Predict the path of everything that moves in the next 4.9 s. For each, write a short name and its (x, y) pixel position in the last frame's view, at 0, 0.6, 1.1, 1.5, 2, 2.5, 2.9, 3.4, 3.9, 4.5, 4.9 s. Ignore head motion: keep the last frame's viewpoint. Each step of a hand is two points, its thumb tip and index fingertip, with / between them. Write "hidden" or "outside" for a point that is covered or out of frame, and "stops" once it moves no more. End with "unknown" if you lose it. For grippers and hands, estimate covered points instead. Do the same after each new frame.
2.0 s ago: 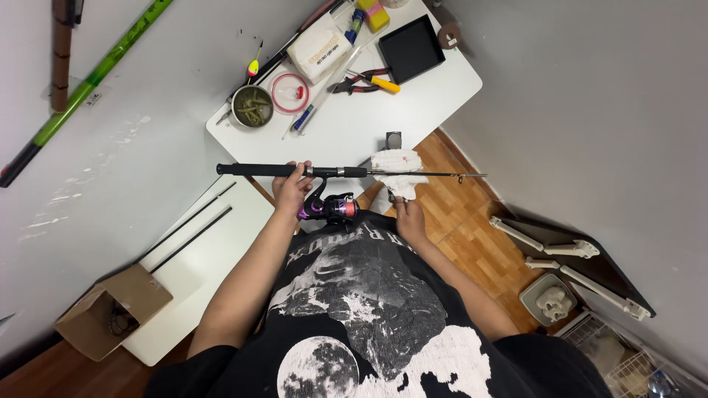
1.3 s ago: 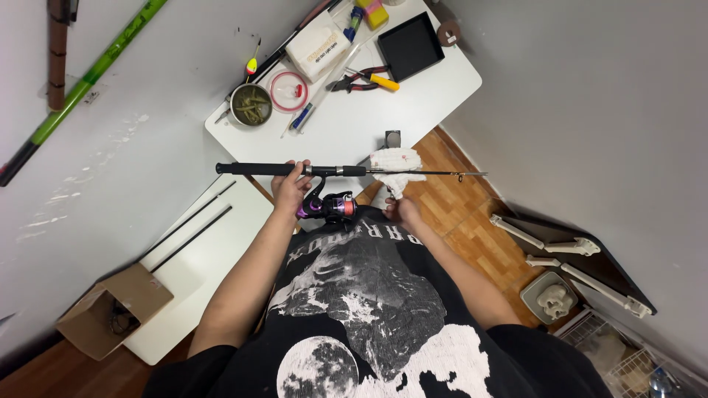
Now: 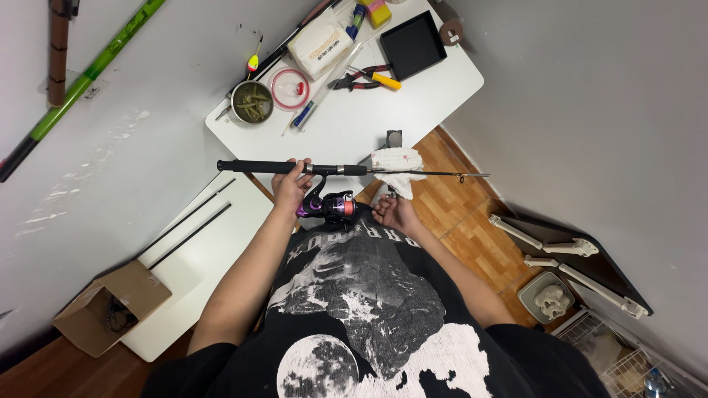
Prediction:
right hand: (395, 186)/(382, 197) (400, 194)/(395, 190) (382, 188)/(376, 190) (381, 191)/(380, 190) (390, 191)/(384, 195) (379, 193)/(381, 200) (383, 199)/(388, 197) (419, 188)/(390, 192) (391, 186)/(389, 187) (377, 186)/(381, 188) (380, 193)/(380, 185)

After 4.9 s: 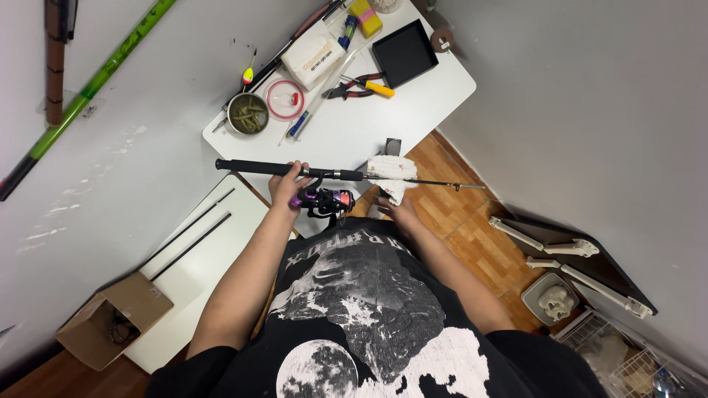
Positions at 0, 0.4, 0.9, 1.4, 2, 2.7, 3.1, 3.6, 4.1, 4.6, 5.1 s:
right hand: (380, 199)/(380, 191) (389, 198)/(378, 191) (393, 200)/(380, 199) (394, 196)/(381, 192) (397, 193)/(388, 193) (394, 195)/(388, 195) (377, 198)/(382, 193) (376, 196)/(381, 198) (378, 201)/(382, 191) (387, 197)/(377, 193) (391, 198)/(379, 195)

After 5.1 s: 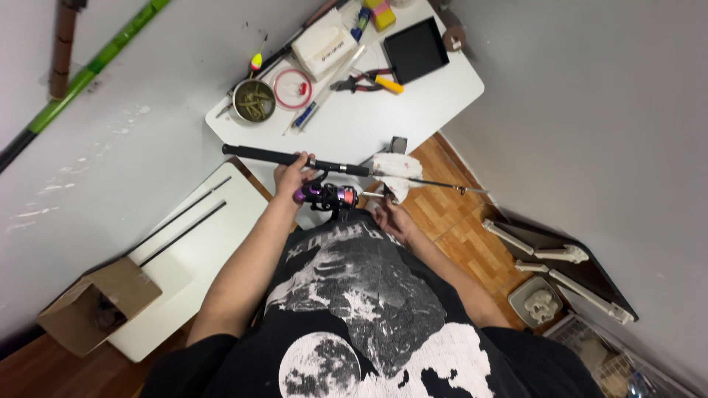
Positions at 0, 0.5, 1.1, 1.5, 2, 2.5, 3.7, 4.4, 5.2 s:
left hand: (305, 154)/(302, 155) (305, 154)/(303, 155) (306, 153)/(305, 155) (306, 151)/(306, 155) (306, 149)/(306, 154) (303, 145)/(300, 159) (286, 143)/(293, 150) stops
right hand: (390, 196)/(379, 193) (391, 195)/(381, 196) (377, 207)/(380, 211) (370, 208)/(371, 182) (425, 183)/(430, 169) (427, 182)/(424, 184) (422, 181)/(427, 164) (361, 216)/(367, 197) (371, 206)/(371, 202)

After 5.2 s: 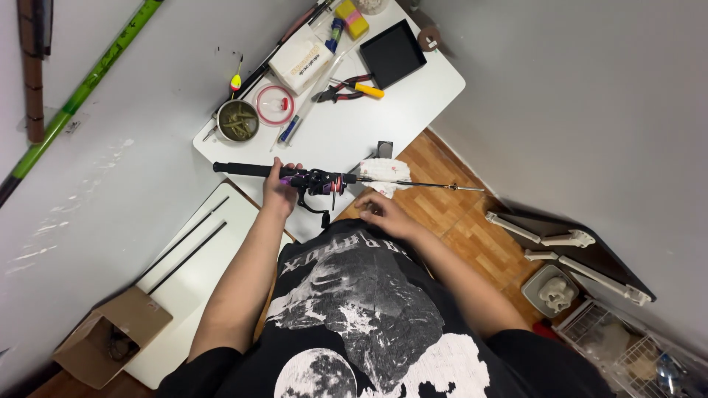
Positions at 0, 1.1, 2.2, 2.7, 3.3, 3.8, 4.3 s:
black fishing rod with purple reel: (317, 178) (316, 188) (296, 134) (303, 115) (306, 122) (316, 128) (313, 137)
bench vise padded with white cloth: (383, 177) (378, 183) (358, 172) (355, 166) (363, 175) stops
left hand: (275, 159)/(284, 163) (275, 199)/(281, 192) (284, 133)/(291, 131) (293, 113)/(299, 109) (281, 156)/(293, 153) (268, 178)/(269, 172) (267, 159)/(266, 152)
right hand: (360, 214)/(360, 211) (422, 195)/(425, 186) (394, 205)/(392, 203) (389, 201)/(388, 197) (397, 211)/(402, 200) (403, 214)/(407, 205) (405, 233)/(412, 221)

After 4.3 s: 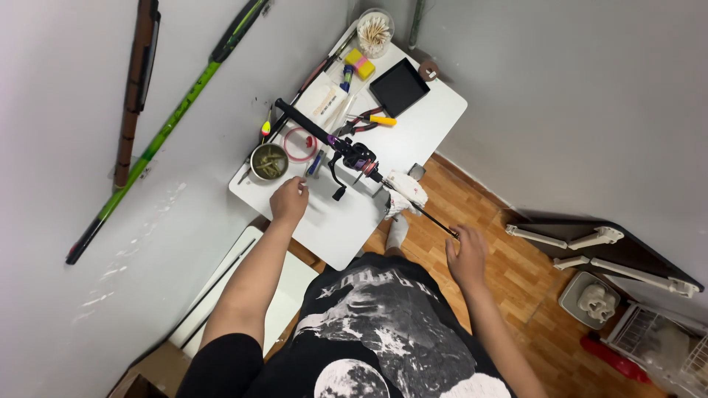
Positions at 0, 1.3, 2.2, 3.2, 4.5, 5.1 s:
black fishing rod with purple reel: (355, 154) (331, 151) stops
thin black rod tip section: hidden hidden hidden (283, 93) (274, 106) (269, 133)
left hand: (305, 188)/(304, 182) (296, 224)/(301, 229) (279, 273)/(281, 276) (235, 172)/(236, 168) (233, 174)/(233, 177) (216, 222)/(218, 223)
right hand: (447, 240)/(452, 227) (427, 229)/(429, 224) (358, 141)/(356, 135) (480, 223)/(480, 218) (454, 195)/(454, 189) (452, 165)/(450, 159)

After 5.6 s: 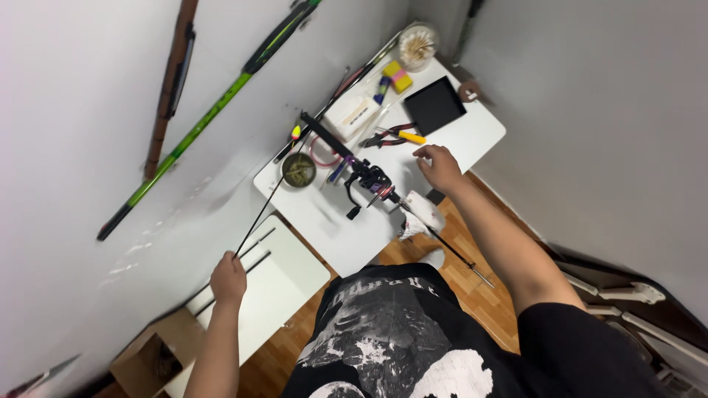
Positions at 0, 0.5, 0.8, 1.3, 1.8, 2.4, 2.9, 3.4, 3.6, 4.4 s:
thin black rod tip section: (291, 164) (283, 172) (283, 178) (287, 178) (287, 181) (261, 217) (193, 247) (462, 201) (518, 228) (536, 256)
left hand: (235, 258)/(235, 258) (232, 260)/(233, 262) (234, 266)/(233, 265) (238, 267)/(239, 269) (239, 276)/(241, 279) (202, 328)/(207, 325) (104, 381)/(114, 380) (287, 236)/(296, 236) (304, 189)/(301, 184) (298, 190)/(295, 190)
right hand: (418, 162)/(416, 157) (386, 158)/(384, 153) (388, 159)/(386, 154) (357, 157)/(352, 154) (358, 145)/(350, 148) (357, 144)/(348, 148) (360, 145)/(353, 144) (415, 199)/(402, 201) (494, 215)/(481, 211) (517, 243)/(502, 232)

